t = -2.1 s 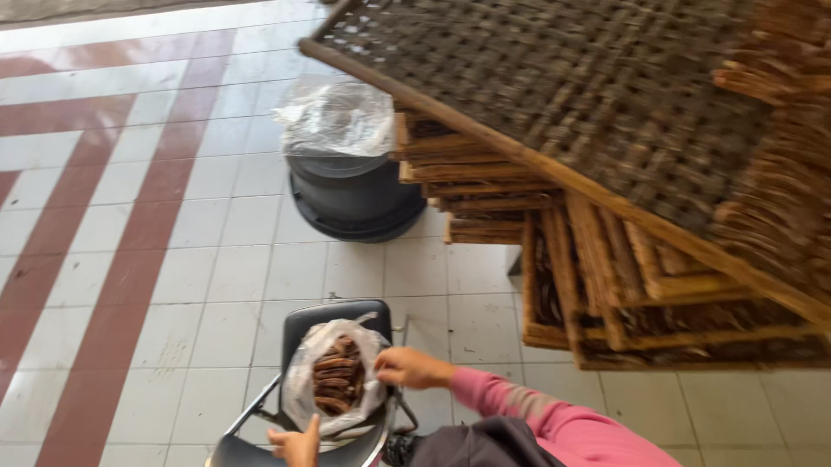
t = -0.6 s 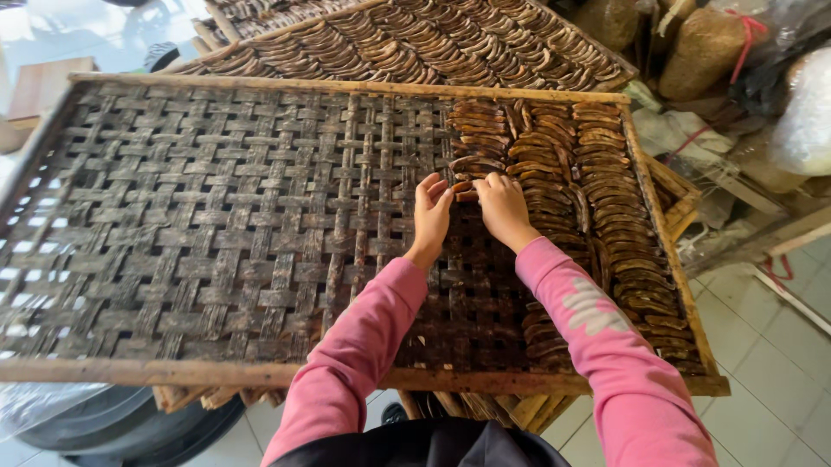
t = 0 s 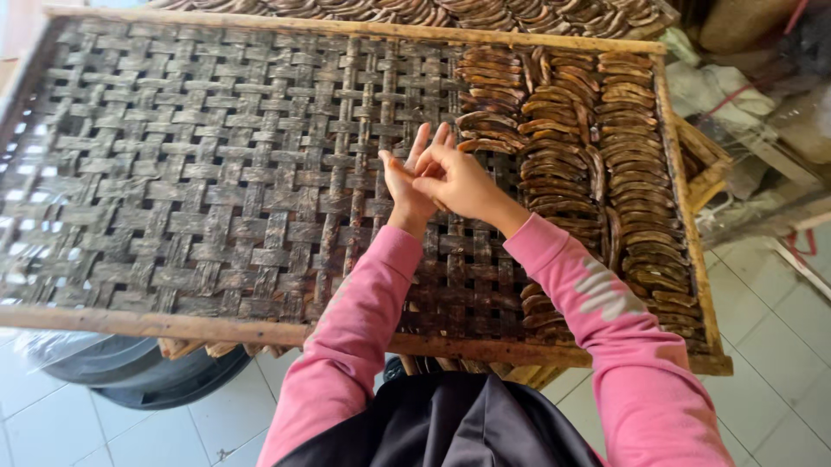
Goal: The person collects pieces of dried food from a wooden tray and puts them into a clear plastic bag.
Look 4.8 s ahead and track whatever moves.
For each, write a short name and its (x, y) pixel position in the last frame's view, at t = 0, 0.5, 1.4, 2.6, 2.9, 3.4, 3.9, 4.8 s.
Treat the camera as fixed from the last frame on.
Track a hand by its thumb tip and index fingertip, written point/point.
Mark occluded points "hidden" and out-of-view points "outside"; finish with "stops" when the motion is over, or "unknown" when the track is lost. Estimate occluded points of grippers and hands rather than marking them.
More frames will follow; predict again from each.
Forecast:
stack of dried banana slices: (418, 185) (393, 207) (403, 199) (405, 195) stops
left hand: (377, 147)/(427, 120) (349, 167)/(404, 126) (358, 168)/(412, 130) (351, 169)/(409, 127) (354, 165)/(411, 124) (363, 164)/(422, 129) (352, 169)/(409, 129) (364, 154)/(418, 123)
right hand: (417, 178)/(419, 170) (470, 137)/(469, 128) (402, 205)/(403, 186) (482, 147)/(482, 136) (476, 132)/(475, 122) (407, 174)/(405, 170) (471, 115)/(466, 109) (413, 167)/(412, 161)

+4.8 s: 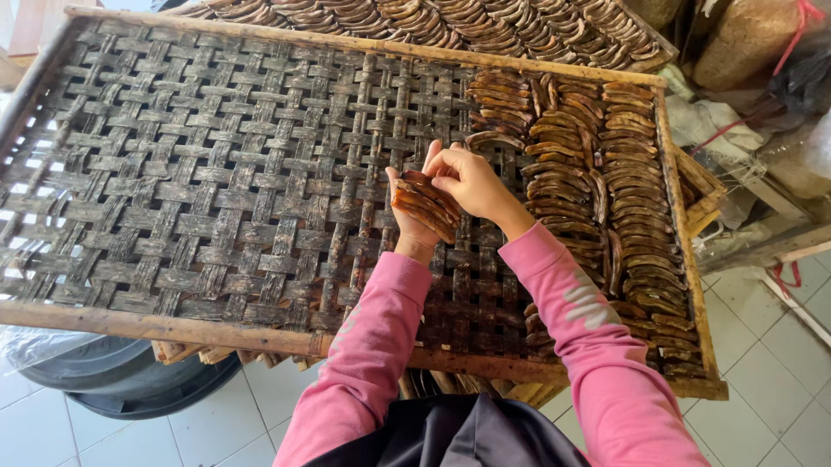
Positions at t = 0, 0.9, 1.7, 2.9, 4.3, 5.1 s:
left hand: (386, 166)/(439, 141) (379, 170)/(430, 141) (380, 172)/(432, 150) (380, 176)/(435, 146) (372, 180)/(428, 145) (379, 173)/(440, 143)
right hand: (433, 181)/(432, 176) (429, 186)/(427, 181) (430, 203)/(430, 185) (458, 152)/(452, 149) (484, 125)/(478, 120) (470, 141)/(461, 128)

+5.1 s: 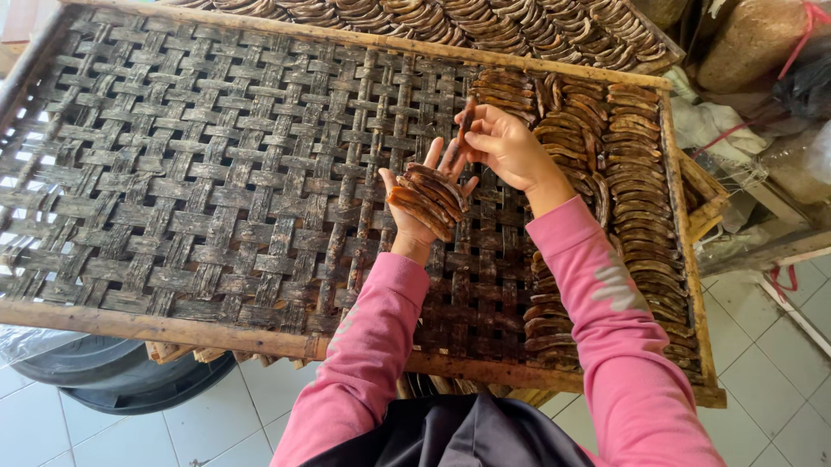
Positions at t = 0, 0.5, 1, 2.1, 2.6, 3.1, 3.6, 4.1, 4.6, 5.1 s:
stack of dried banana slices: (427, 200) (432, 200) (431, 197) (433, 193) (433, 191) (433, 191) (437, 195) (438, 191) (443, 196) (447, 196)
dried banana slice: (465, 123) (451, 172) hidden hidden hidden hidden hidden hidden hidden hidden
dried banana slice: hidden hidden hidden (510, 117) (498, 111) (494, 128) (460, 166) hidden hidden hidden
dried banana slice: hidden hidden hidden hidden hidden hidden (509, 113) (507, 108) (499, 107) (514, 90)
left hand: (376, 167)/(439, 137) (383, 166)/(445, 146) (376, 173)/(435, 139) (381, 170)/(436, 141) (381, 169)/(434, 140) (381, 168)/(440, 141) (385, 173)/(439, 152) (385, 172)/(439, 142) (392, 177)/(444, 148) (397, 178)/(446, 149)
right hand: (469, 136)/(461, 123) (457, 170)/(444, 155) (501, 111)/(492, 105) (454, 166)/(451, 162) (509, 123)/(489, 109) (485, 108)/(479, 98) (437, 148)/(442, 142) (507, 123)/(499, 109) (503, 120)/(490, 113) (536, 78)/(540, 76)

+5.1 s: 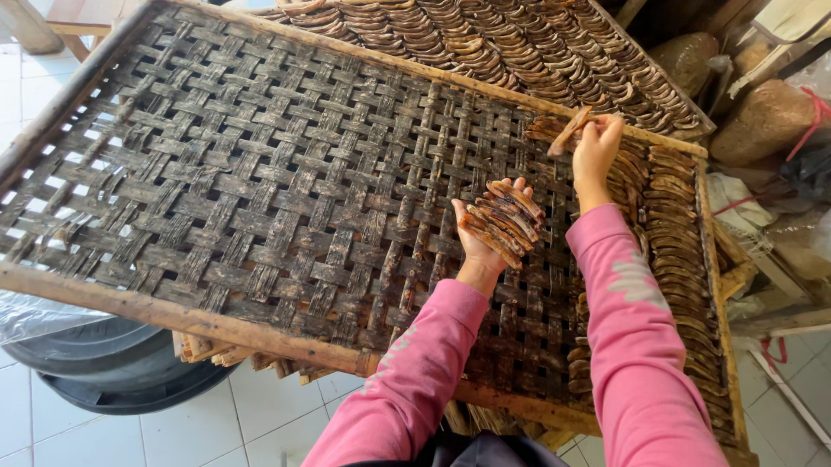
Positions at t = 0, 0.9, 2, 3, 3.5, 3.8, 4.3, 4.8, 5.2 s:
stack of dried banana slices: (501, 222) outside outside outside outside outside outside outside outside
dried banana slice: (569, 131) (458, 227) outside hidden hidden hidden hidden hidden hidden
left hand: (453, 200)/(506, 178) outside/(371, 466) outside outside outside outside outside outside outside
right hand: (591, 123)/(595, 121) (438, 183)/(435, 186) outside outside outside outside outside outside outside

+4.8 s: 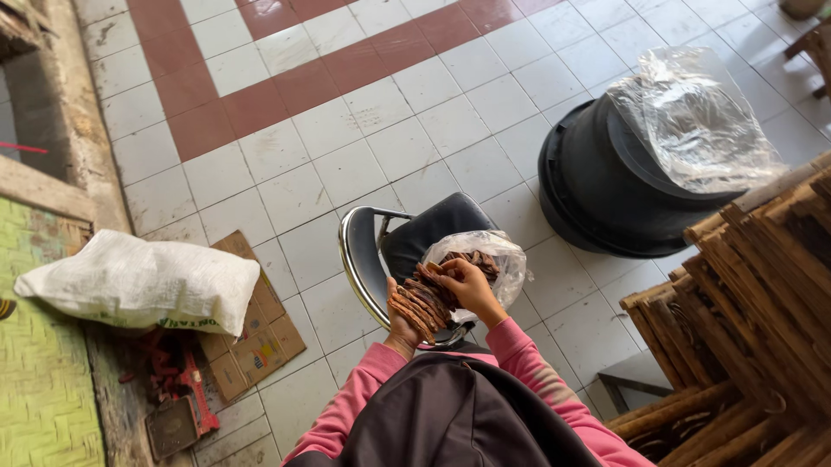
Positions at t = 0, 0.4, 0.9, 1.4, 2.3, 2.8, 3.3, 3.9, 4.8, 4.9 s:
stack of dried banana slices: (421, 304) (417, 287) (418, 274) (420, 268) (422, 266) (430, 275) (444, 278) (454, 308) (459, 278) (464, 274)
left hand: (386, 276)/(426, 273) (376, 270)/(416, 249) (376, 263)/(411, 237) (377, 258)/(412, 231) (382, 250)/(421, 223) (387, 260)/(425, 234) (404, 255)/(447, 238) (417, 279)/(462, 265) (421, 254)/(463, 234) (426, 252)/(469, 233)
right hand: (442, 277)/(443, 269) (475, 246)/(475, 240) (442, 257)/(442, 251) (436, 248)/(439, 242) (465, 248)/(462, 242) (453, 262)/(450, 255) (461, 258)/(458, 255) (484, 279)/(485, 271) (502, 262)/(500, 252) (503, 263)/(499, 253)

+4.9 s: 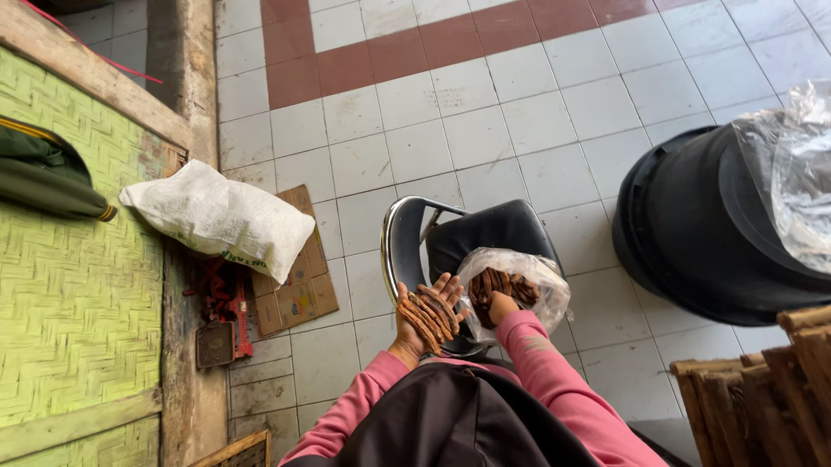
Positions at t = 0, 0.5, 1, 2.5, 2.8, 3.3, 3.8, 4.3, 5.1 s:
stack of dried banana slices: (428, 315) (423, 355) (408, 386) (448, 320) (451, 316) (458, 313) (468, 316) (465, 309) (472, 306)
left hand: (396, 282)/(446, 274) (396, 312)/(449, 313) (383, 336)/(438, 332) (413, 284)/(458, 268) (417, 279)/(462, 264) (427, 273)/(471, 261) (440, 275)/(483, 266) (438, 270)/(480, 261) (450, 262)/(488, 260)
right hand: (485, 307)/(485, 295) (459, 330)/(457, 327) (435, 366)/(440, 354) (471, 288)/(474, 279) (476, 297)/(468, 276) (476, 297)/(475, 291) (484, 308)/(485, 297) (491, 291)/(492, 283) (484, 303)/(489, 291)

